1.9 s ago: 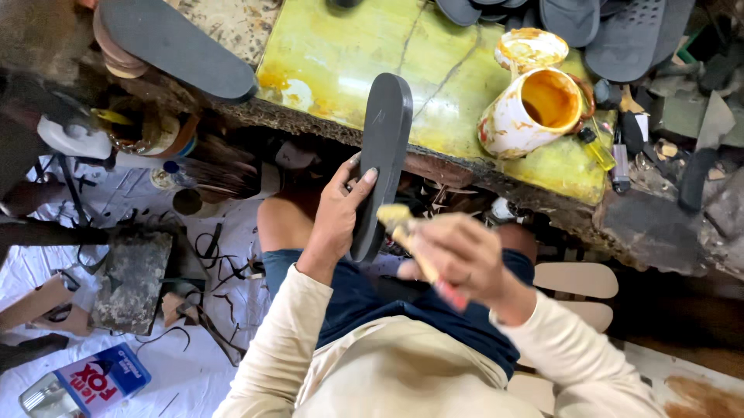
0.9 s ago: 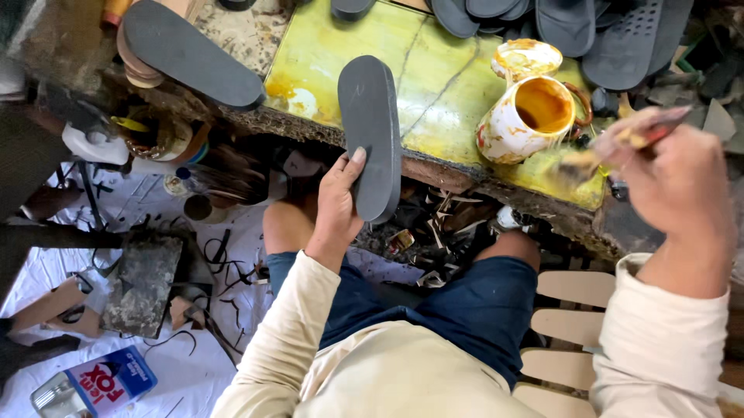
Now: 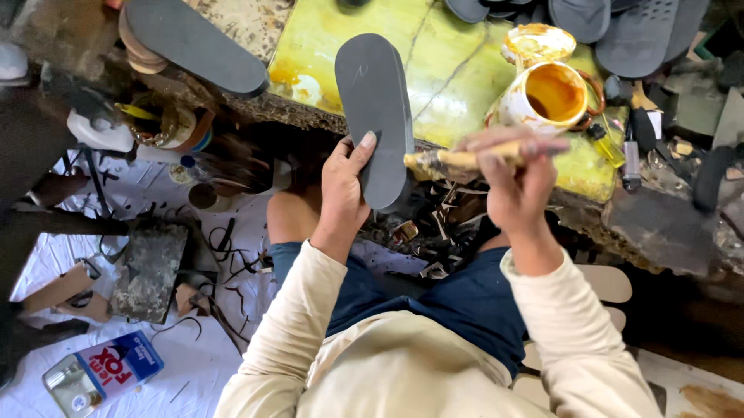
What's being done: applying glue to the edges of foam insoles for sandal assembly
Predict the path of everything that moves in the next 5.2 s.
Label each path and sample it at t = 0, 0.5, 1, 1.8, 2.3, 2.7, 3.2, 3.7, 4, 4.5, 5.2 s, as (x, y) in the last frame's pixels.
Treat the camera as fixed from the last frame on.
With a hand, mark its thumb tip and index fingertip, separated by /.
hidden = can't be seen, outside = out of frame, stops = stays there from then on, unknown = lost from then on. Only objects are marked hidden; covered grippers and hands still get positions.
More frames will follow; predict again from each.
dark gray foam insole: (375, 120) (375, 108) (365, 107) (293, 124) (320, 173) (344, 189) (389, 198) (386, 200) (388, 205) (376, 200) (380, 181)
wooden brush with red tip: (484, 157) (513, 161) (522, 154) (544, 188) (441, 144) (449, 108) (587, 150) (487, 168) (501, 137) (469, 184) (490, 195)
left hand: (372, 135)/(369, 139) (368, 115)/(369, 127) (362, 118)/(361, 125) (313, 135)/(300, 131) (260, 178)/(266, 173) (251, 210)/(225, 172) (386, 202)/(381, 176) (386, 202)/(377, 175) (391, 202)/(381, 177) (368, 184)/(357, 165) (364, 160)/(351, 145)
right hand: (481, 153)/(473, 148) (508, 170)/(498, 160) (510, 158)/(500, 144) (520, 194)/(530, 180) (402, 187)/(431, 143) (407, 173)/(431, 113) (544, 159)/(560, 144) (498, 156)/(478, 157) (500, 127)/(482, 125) (475, 173)/(459, 174) (466, 220)/(477, 182)

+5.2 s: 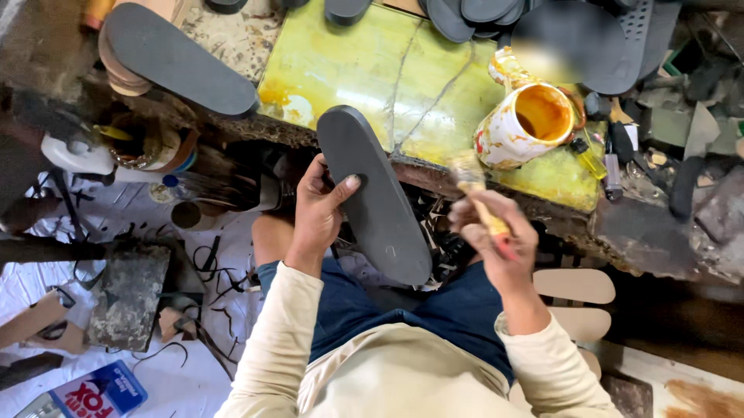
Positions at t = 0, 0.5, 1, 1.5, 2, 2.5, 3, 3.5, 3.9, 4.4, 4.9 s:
dark gray foam insole: (374, 197) (337, 186) (360, 190) (383, 195) (375, 192) (363, 177) (366, 165) (375, 158) (391, 175) (382, 174) (380, 178)
wooden brush with red tip: (485, 209) (501, 200) (549, 106) (587, 185) (488, 149) (450, 290) (457, 195) (454, 303) (519, 202) (523, 310) (511, 303)
left hand: (357, 177)/(343, 162) (348, 218)/(330, 197) (342, 209)/(357, 195) (364, 211)/(381, 196) (357, 209)/(369, 195) (350, 192)/(358, 180) (351, 186)/(359, 173) (360, 174)/(368, 173) (376, 183)/(380, 186) (374, 188)/(369, 191) (384, 186)/(376, 182)
right hand: (463, 235)/(471, 196) (478, 203)/(492, 178) (540, 118)/(545, 114) (589, 176)/(563, 170) (475, 150)/(469, 146) (440, 298)/(436, 272) (455, 198)/(441, 188) (435, 304)/(448, 286) (511, 208)/(507, 185) (507, 318)/(517, 291) (494, 298)/(529, 317)

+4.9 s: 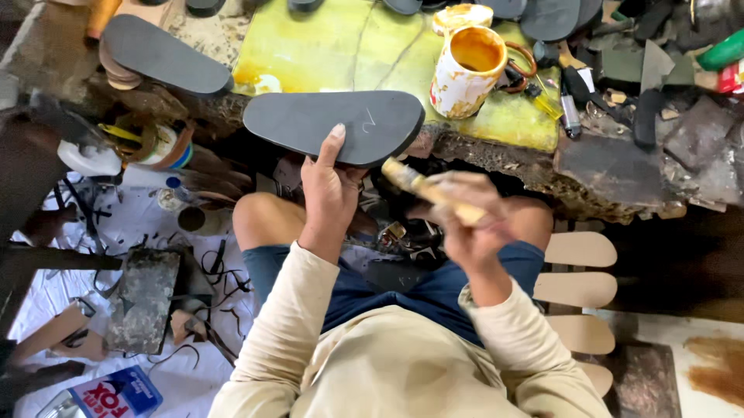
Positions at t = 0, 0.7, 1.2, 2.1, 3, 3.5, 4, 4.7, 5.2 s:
dark gray foam insole: (335, 125) (315, 123) (317, 113) (347, 165) (334, 160) (318, 119) (288, 70) (269, 59) (263, 59)
wooden brush with red tip: (443, 199) (510, 134) (463, 138) (369, 69) (418, 213) (401, 156) (493, 197) (451, 214) (432, 211)
left hand: (337, 129)/(334, 133) (325, 121)/(319, 118) (319, 115)/(317, 113) (337, 175)/(331, 156) (321, 157)/(320, 144) (309, 120)/(307, 111) (286, 66)/(252, 67) (260, 54)/(210, 31) (310, 110)/(327, 119)
right hand: (433, 204)/(453, 201) (499, 145)/(510, 134) (426, 151)/(435, 136) (355, 100)/(357, 69) (415, 205)/(398, 206) (400, 151)/(386, 145) (486, 195)/(483, 177) (448, 219)/(443, 203) (428, 215)/(421, 200)

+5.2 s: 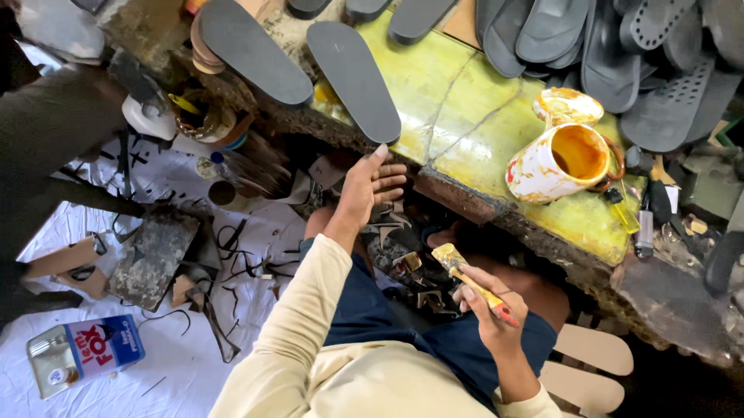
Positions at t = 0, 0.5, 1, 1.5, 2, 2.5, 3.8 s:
wooden brush with red tip: (474, 284) (454, 286) (598, 270) (567, 243) (592, 204) (573, 181) (580, 149)
white glue can: (558, 164) (558, 164) (558, 164) (558, 164) (558, 164) (546, 166) (531, 152)
glue-stained white lid: (568, 107) (568, 107) (568, 107) (568, 107) (561, 86) (575, 116) (568, 141)
left hand: (383, 149)/(394, 156) (372, 151)/(370, 151) (368, 246)/(359, 228) (534, 110)/(517, 116) (547, 106)/(536, 82) (550, 125)/(566, 100) (522, 191)/(520, 121)
right hand: (469, 289)/(465, 268) (450, 291)/(448, 272) (594, 291)/(621, 266) (539, 257)/(575, 243) (529, 215)/(606, 194) (522, 187)/(591, 168) (579, 198)/(633, 171)

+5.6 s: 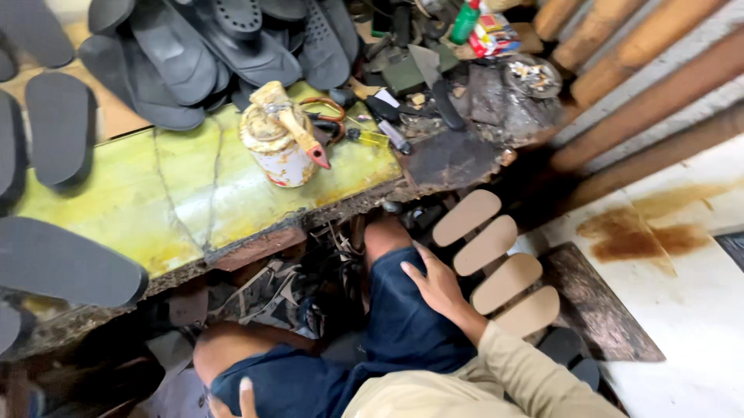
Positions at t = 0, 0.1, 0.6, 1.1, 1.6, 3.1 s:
wooden brush with red tip: (293, 125) (293, 125) (366, 58) (298, 64) (250, 34) (306, 339)
white glue can: (281, 149) (281, 149) (284, 152) (280, 150) (245, 155) (245, 155)
glue-stained white lid: (273, 127) (273, 127) (279, 132) (242, 109) (148, 195) (148, 195)
right hand: (405, 262)/(412, 241) (402, 248)/(399, 229) (350, 69)/(344, 55) (254, 124)/(273, 91) (209, 55)/(226, 45) (294, 365)/(283, 365)

